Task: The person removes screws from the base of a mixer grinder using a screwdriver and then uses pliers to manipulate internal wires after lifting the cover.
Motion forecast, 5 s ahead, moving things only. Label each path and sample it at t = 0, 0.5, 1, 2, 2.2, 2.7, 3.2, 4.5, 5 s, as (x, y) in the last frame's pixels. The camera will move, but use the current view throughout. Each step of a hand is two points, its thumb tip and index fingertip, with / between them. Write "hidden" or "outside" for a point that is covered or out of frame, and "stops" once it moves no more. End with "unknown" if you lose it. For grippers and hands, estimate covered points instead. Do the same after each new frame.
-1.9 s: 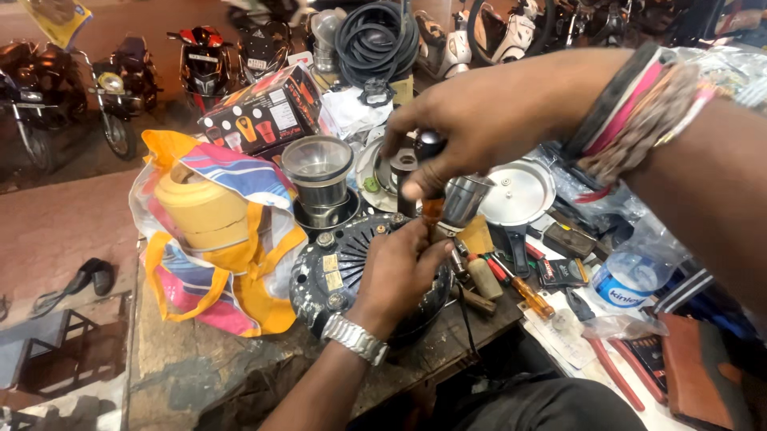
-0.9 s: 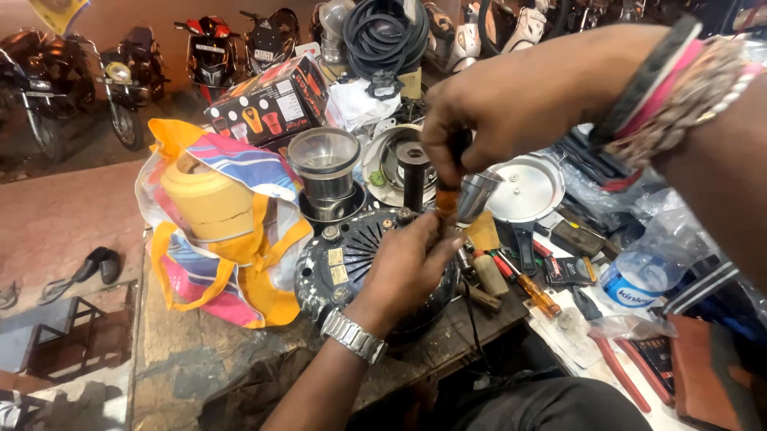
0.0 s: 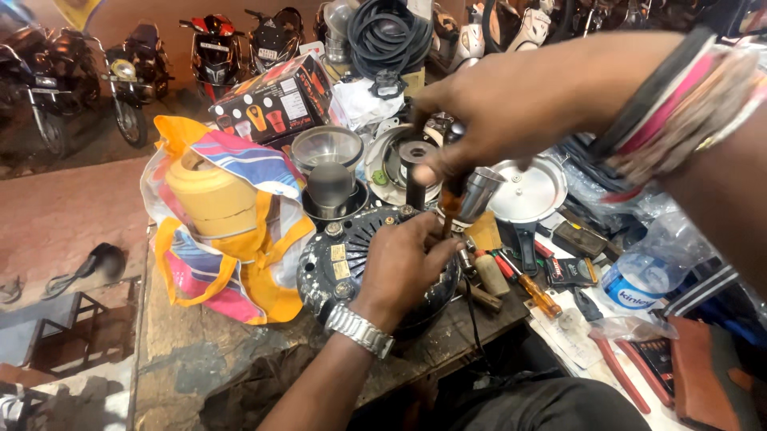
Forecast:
black mixer grinder base: (372, 273) (368, 273) (365, 296) (373, 299) (374, 298) (375, 293) (380, 291) (379, 294) (381, 300)
screwdriver with black and amber handle: (452, 196) (449, 196) (485, 151) (453, 192) (452, 191) (451, 188) (450, 206) (454, 207) (459, 205)
left hand: (458, 242)/(440, 241) (470, 274)/(424, 232) (412, 363)/(409, 272) (450, 251)/(442, 249) (451, 254)/(442, 254) (449, 250)/(449, 241) (451, 257)/(448, 246) (455, 252)/(444, 256) (461, 246)/(458, 235)
right hand: (438, 168)/(461, 144) (450, 178)/(442, 157) (477, 142)/(479, 63) (441, 179)/(443, 120) (444, 185)/(438, 122) (433, 122)/(425, 124) (441, 160)/(427, 159) (449, 119)/(437, 154) (467, 196)/(456, 187)

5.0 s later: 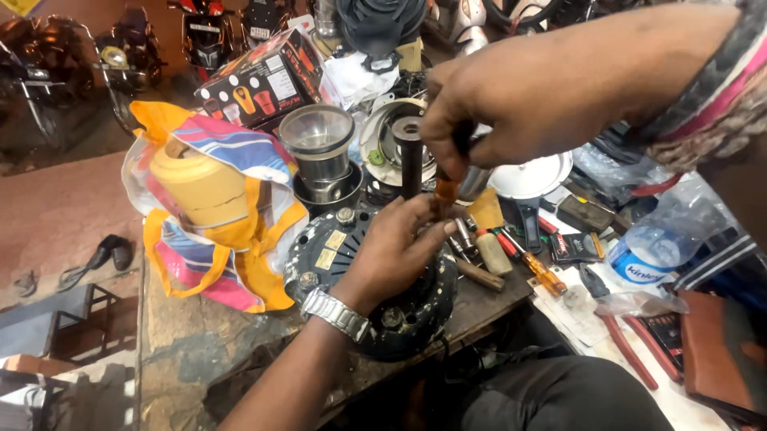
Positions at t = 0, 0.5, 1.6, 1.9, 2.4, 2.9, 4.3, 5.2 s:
black mixer grinder base: (372, 285) (370, 284) (367, 284) (367, 284) (367, 284) (367, 284) (440, 324) (441, 303)
screwdriver with black and amber handle: (447, 183) (449, 178) (434, 172) (433, 166) (436, 171) (424, 174) (408, 135) (415, 158)
left hand: (454, 226)/(451, 215) (455, 218)/(447, 206) (448, 206)/(445, 182) (459, 186)/(459, 158) (467, 188)/(443, 168) (464, 194)/(441, 162) (415, 258)/(413, 229) (404, 246)/(395, 220)
right hand: (454, 173)/(444, 164) (424, 158)/(430, 119) (427, 142)/(420, 119) (420, 140)/(436, 105) (436, 143)/(466, 118) (429, 161)/(437, 139) (400, 111)/(383, 37) (409, 147)/(383, 81)

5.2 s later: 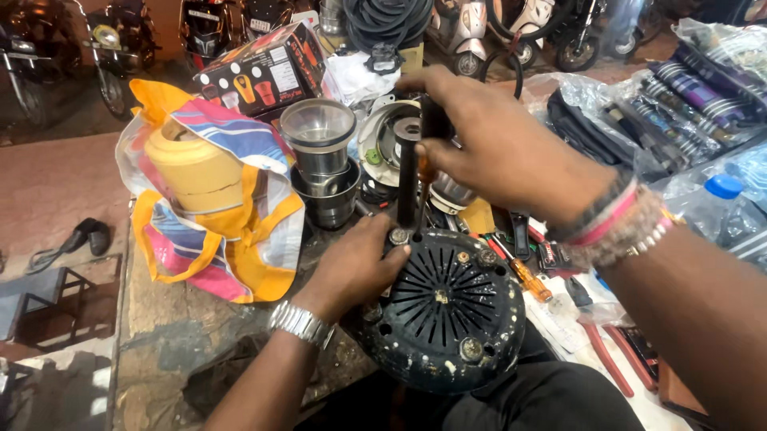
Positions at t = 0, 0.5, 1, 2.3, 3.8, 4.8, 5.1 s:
screwdriver with black and amber handle: (428, 162) (416, 167) (416, 170) (430, 187) (429, 173) stops
left hand: (405, 249)/(397, 223) (409, 249)/(408, 226) (409, 249)/(407, 225) (423, 424)/(419, 405) (429, 212)/(426, 197) (440, 207)/(437, 199) (439, 207)/(427, 199)
right hand: (423, 150)/(404, 82) (413, 163)/(385, 106) (410, 172)/(375, 132) (399, 134)/(397, 153) (427, 151)/(445, 124) (434, 165)/(423, 153) (418, 142)/(417, 121)

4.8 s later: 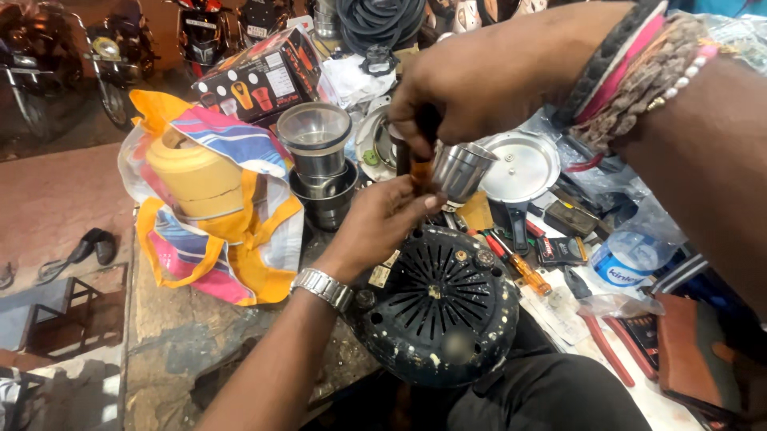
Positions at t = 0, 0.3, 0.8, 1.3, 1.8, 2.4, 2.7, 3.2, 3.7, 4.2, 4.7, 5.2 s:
black mixer grinder base: (434, 304) (434, 304) (434, 304) (434, 304) (434, 304) (439, 308) (439, 305) (438, 304) (433, 305) (418, 287) (415, 282) (410, 287)
screwdriver with black and amber handle: (421, 168) (425, 169) (418, 171) (416, 172) (418, 171) (433, 173) (424, 167) (440, 156) (624, 168) (655, 244) (545, 152) (385, 157)
left hand: (439, 203)/(436, 196) (437, 204)/(426, 196) (435, 205)/(436, 199) (437, 207)/(434, 196) (436, 206)/(421, 191) (373, 320)/(377, 297) (373, 313)/(373, 292) (376, 311)/(375, 285) (408, 245)/(407, 212) (385, 232)/(380, 217) (379, 231)/(370, 215) (375, 235)/(369, 215)
right hand: (429, 162)/(419, 151) (414, 141)/(413, 120) (432, 163)/(420, 155) (418, 163)/(400, 127) (396, 148)/(427, 123) (411, 167)/(392, 142) (407, 157)/(388, 132) (412, 172)/(426, 119) (563, 186)/(570, 163) (595, 249)/(598, 233) (491, 186)/(495, 168) (369, 182)/(385, 152)

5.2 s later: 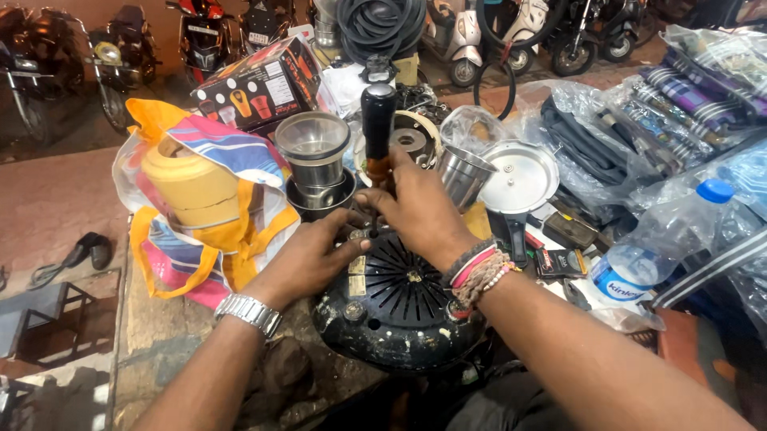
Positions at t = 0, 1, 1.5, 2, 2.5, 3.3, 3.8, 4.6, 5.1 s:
screwdriver with black and amber handle: (378, 165) (360, 171) (381, 165) (333, 169) (358, 171) (373, 161) (426, 112) (479, 164) (458, 167)
left hand: (367, 244)/(361, 224) (368, 242)/(364, 223) (370, 243)/(368, 221) (372, 234)/(367, 224) (377, 233)/(371, 223) (368, 242)/(354, 196) (365, 236)/(358, 211) (361, 242)/(363, 224) (363, 244)/(364, 224)
right hand: (361, 191)/(377, 161) (358, 202)/(359, 183) (373, 191)/(370, 154) (374, 195)/(364, 169) (337, 153)/(347, 104) (336, 138)/(338, 100) (451, 101)/(462, 68) (473, 141)/(478, 95) (450, 159)/(448, 116)

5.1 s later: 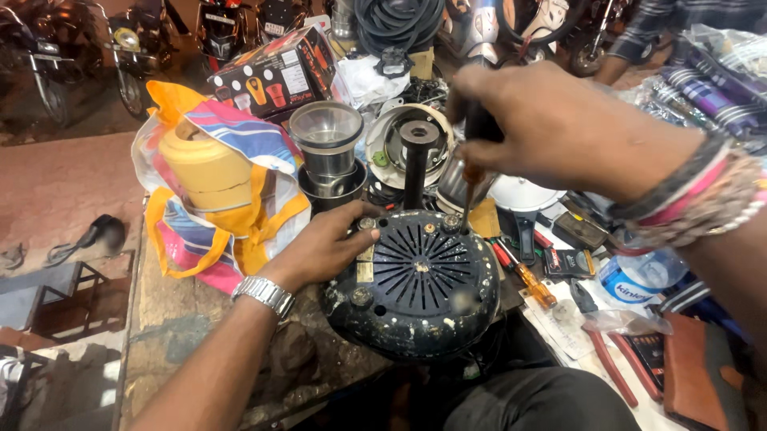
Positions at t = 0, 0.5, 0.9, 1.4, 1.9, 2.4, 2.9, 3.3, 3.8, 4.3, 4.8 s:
screwdriver with black and amber handle: (476, 162) (480, 155) (476, 167) (495, 153) (501, 161) (467, 164) (484, 165) (493, 165) (483, 161) (487, 152) (482, 159)
left hand: (377, 235)/(379, 217) (377, 238)/(379, 215) (377, 240)/(380, 217) (384, 228)/(371, 195) (385, 226)/(374, 206) (381, 232)/(371, 213) stops
right hand: (468, 153)/(468, 111) (468, 145)/(470, 114) (473, 152)/(469, 135) (489, 147)/(460, 102) (496, 143)/(501, 111) (458, 160)/(450, 132) (483, 150)/(482, 126) (481, 141)/(493, 110) (468, 143)/(469, 126) (468, 124)/(485, 98) (463, 127)/(463, 101)

